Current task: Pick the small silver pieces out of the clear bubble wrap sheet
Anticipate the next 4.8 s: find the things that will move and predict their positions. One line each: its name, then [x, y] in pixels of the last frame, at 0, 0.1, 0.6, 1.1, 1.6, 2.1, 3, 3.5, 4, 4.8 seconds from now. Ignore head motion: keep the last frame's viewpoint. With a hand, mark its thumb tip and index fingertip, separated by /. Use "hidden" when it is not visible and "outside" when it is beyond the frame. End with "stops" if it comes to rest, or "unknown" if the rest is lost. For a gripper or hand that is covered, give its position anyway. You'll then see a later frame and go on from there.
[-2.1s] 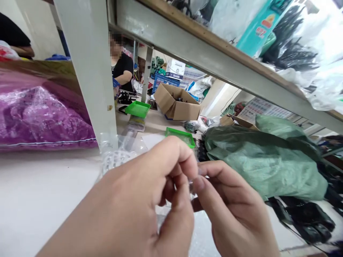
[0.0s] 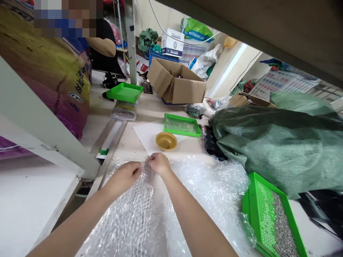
clear bubble wrap sheet: [129, 218] [129, 218] [132, 215] [132, 215] [133, 214] [130, 216] [133, 215] [131, 219] [131, 210] [129, 219]
left hand: [139, 169]/[137, 176] [136, 172]/[133, 179] [138, 163]/[138, 167] [134, 166]/[134, 173] [126, 175]/[130, 174] [129, 168]/[130, 175] [126, 171]/[123, 178] [126, 173]/[125, 183] [117, 201]/[113, 219] [130, 166]/[125, 169]
right hand: [149, 163]/[147, 163] [150, 163]/[147, 163] [150, 161]/[144, 159] [145, 159]/[142, 160] [147, 157]/[140, 154] [137, 161]/[138, 161] [134, 164]/[133, 163] [134, 162]/[135, 163] [133, 164]/[133, 165] [132, 161]/[131, 163]

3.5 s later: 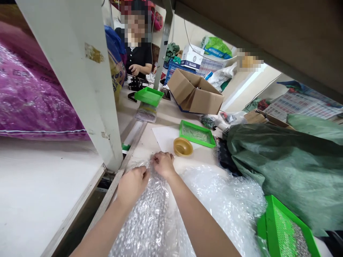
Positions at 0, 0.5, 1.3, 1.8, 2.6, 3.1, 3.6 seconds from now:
clear bubble wrap sheet: [145, 218] [146, 208] [144, 217] [145, 217] [142, 218] [137, 213] [145, 216]
left hand: [146, 171]/[144, 180] [138, 196]/[132, 212] [150, 164]/[144, 166] [149, 168]/[147, 174] [146, 178]/[144, 186] [143, 225]/[138, 244] unknown

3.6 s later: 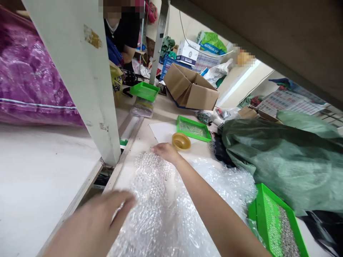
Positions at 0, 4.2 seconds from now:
clear bubble wrap sheet: [145, 207] [148, 180]
right hand: [151, 150]/[154, 152] [214, 188]/[208, 181]

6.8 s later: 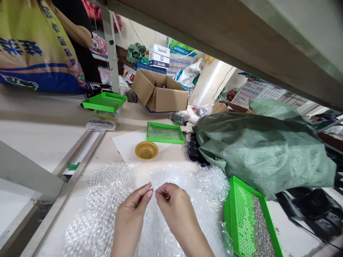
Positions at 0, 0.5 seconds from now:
right hand: [159, 193]/[154, 198] [157, 197]/[159, 204]

